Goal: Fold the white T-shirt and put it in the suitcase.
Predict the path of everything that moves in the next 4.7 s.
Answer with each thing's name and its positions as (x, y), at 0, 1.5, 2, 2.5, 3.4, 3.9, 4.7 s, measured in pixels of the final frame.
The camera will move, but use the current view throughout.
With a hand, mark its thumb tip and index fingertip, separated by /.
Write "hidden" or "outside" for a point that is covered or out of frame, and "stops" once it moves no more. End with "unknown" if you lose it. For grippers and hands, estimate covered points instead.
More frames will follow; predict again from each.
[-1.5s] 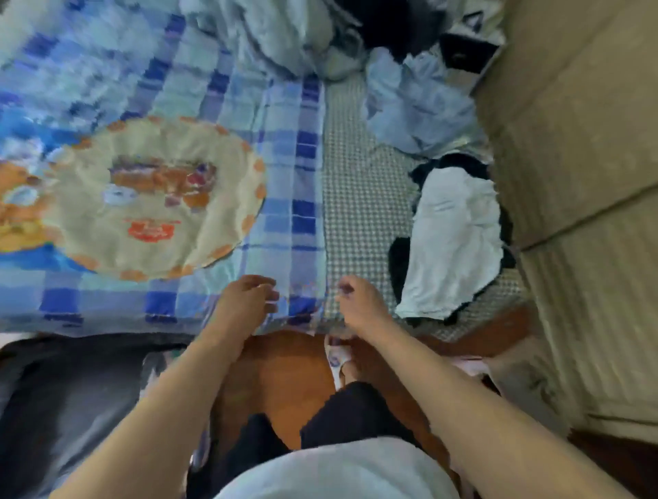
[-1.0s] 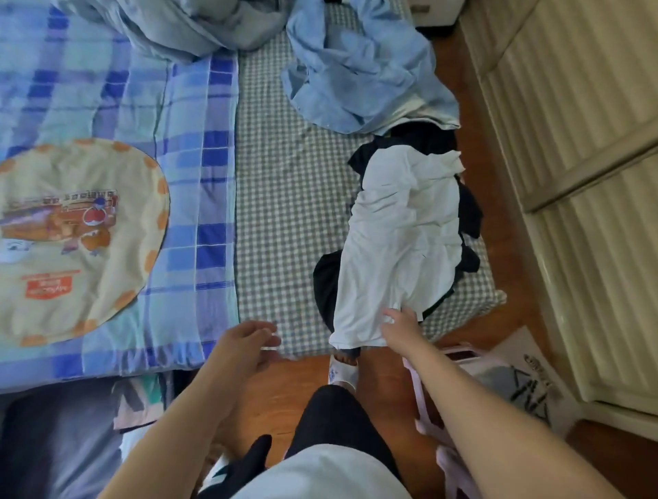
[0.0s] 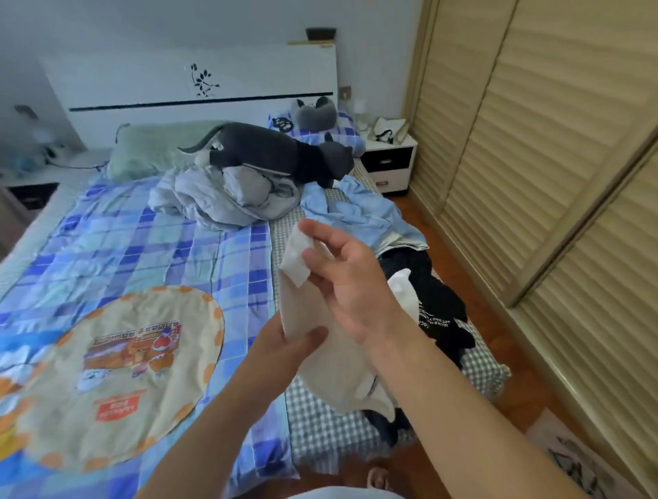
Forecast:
white T-shirt: (334, 355) (162, 346) (208, 311) (189, 444) (196, 377) (202, 380) (174, 404)
left hand: (325, 327)/(325, 308) (153, 342)/(128, 318) (142, 346)/(142, 363) (185, 327)/(206, 325) (131, 300)/(165, 290) (186, 317)/(186, 303) (161, 284)/(143, 308)
right hand: (300, 256)/(297, 229) (116, 203)/(89, 220) (268, 165)/(249, 166) (190, 383)/(157, 332) (130, 250)/(129, 259) (151, 251)/(150, 262) (175, 288)/(139, 294)

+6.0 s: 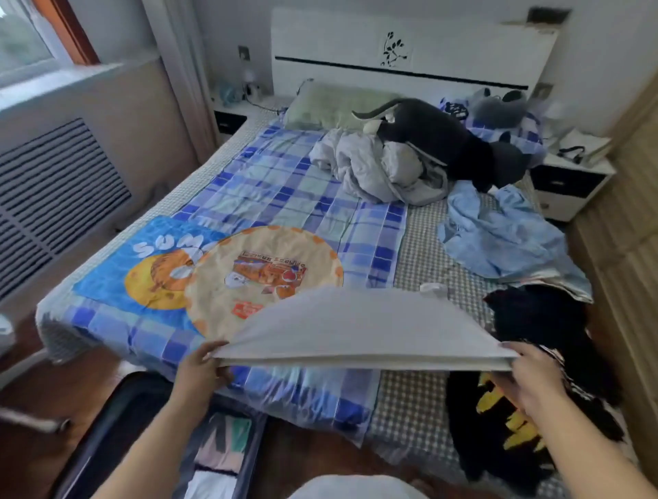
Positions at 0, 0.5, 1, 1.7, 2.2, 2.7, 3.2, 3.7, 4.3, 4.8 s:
white T-shirt: (365, 327) (355, 417) (336, 340) (231, 89) (286, 298) (285, 328) (298, 318) (308, 301) (305, 283) (299, 313)
left hand: (213, 368)/(226, 352) (214, 468)/(219, 470) (207, 295)/(213, 297) (7, 40)/(21, 29) (203, 380)/(206, 378) (197, 423)/(200, 414) (290, 307)/(292, 306) (315, 274)/(313, 261) (308, 256)/(311, 256) (320, 272)/(316, 263)
right hand: (504, 359)/(493, 345) outside (458, 321)/(447, 316) (412, 98)/(416, 94) (382, 336)/(375, 331) (399, 365)/(399, 365) (362, 268)/(366, 274) (383, 280)/(387, 280) (341, 241)/(342, 236) (366, 308)/(373, 310)

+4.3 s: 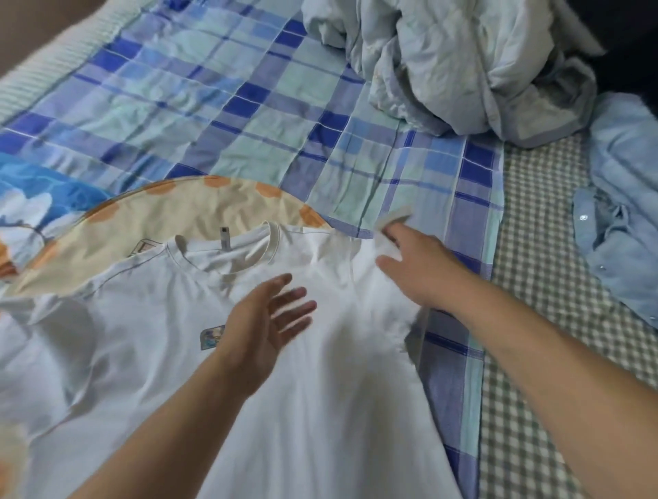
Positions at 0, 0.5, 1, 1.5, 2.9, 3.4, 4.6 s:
white T-shirt: (267, 396) (256, 442) (186, 493) (165, 479) (205, 411) (189, 413) (165, 420)
left hand: (284, 285)/(293, 279) (315, 316)/(305, 284) (194, 330)/(205, 274) (131, 342)/(135, 276) (141, 289)/(129, 286) (115, 312)/(104, 311) (151, 233)/(165, 240)
right hand: (375, 253)/(376, 235) (432, 455)/(442, 444) outside outside (293, 248)/(274, 231) (230, 280)/(233, 270) (251, 351)/(247, 353)

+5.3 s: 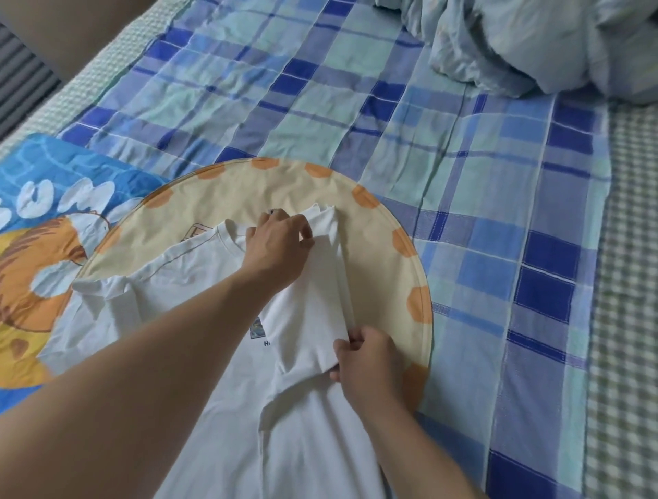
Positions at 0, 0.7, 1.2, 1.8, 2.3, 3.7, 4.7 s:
white T-shirt: (262, 386) (236, 409) (199, 409) (123, 441) (128, 452) (222, 441) outside
left hand: (309, 236)/(307, 230) (84, 317)/(58, 305) (35, 451)/(33, 455) (17, 432)/(16, 441) (21, 432)/(20, 453) outside outside
right hand: (337, 339)/(336, 344) (240, 309)/(258, 268) (226, 306)/(235, 264) (16, 324)/(20, 322) (6, 341)/(11, 329) (228, 349)/(231, 346) (227, 229)/(259, 206)

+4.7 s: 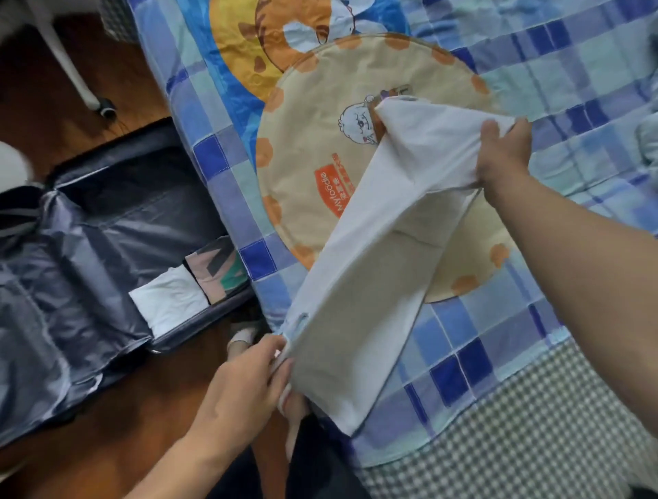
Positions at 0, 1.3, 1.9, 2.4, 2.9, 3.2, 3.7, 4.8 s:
white T-shirt: (380, 262) (390, 267) (392, 271) (391, 259) (397, 243) (408, 228) (412, 229) (400, 231)
left hand: (292, 363)/(288, 353) (350, 435)/(351, 433) (368, 410)/(349, 406) (314, 350)/(296, 342) (411, 148)/(435, 133) (437, 114)/(431, 112) (443, 184)/(454, 157) (433, 130)/(410, 121)
right hand: (489, 118)/(502, 121) (496, 197)/(497, 200) (492, 198)/(490, 199) (483, 205)/(482, 203) (483, 187)/(477, 197) (518, 229)/(516, 234) (511, 213)/(507, 228) (478, 168)/(490, 166)

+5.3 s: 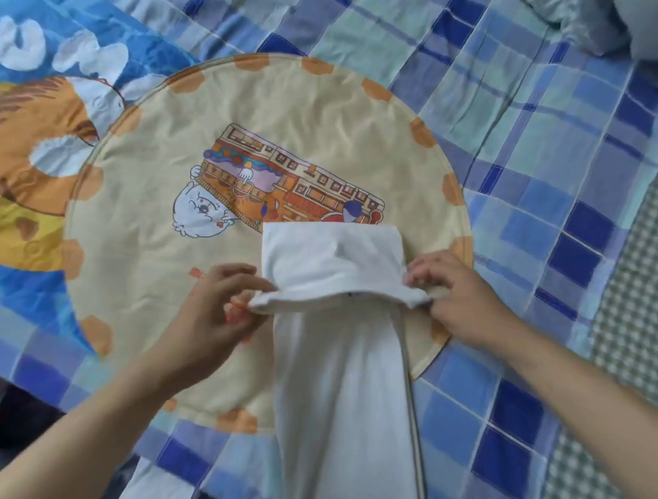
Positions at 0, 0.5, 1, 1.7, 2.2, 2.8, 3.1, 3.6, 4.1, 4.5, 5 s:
white T-shirt: (341, 355) (333, 362) (308, 312) (313, 334) (314, 319) (300, 326) (298, 317) (304, 321) (299, 385) (310, 341) (304, 333)
left hand: (271, 319)/(280, 292) (272, 220)/(264, 234) (244, 211)/(238, 223) (262, 378)/(252, 397) outside/(292, 472) (263, 374)/(255, 352) (251, 389)/(252, 410) (287, 458)/(293, 400) (243, 444)/(267, 432) (274, 338)/(264, 299) (269, 340)/(251, 302)
right hand: (420, 310)/(401, 292) (355, 235)/(361, 235) (352, 229)/(367, 226) (366, 360)/(387, 376) outside/(346, 469) (354, 348)/(360, 346) (355, 366)/(367, 370) (346, 468)/(336, 398) (369, 407)/(352, 408) (349, 299)/(342, 272) (327, 320)/(339, 275)

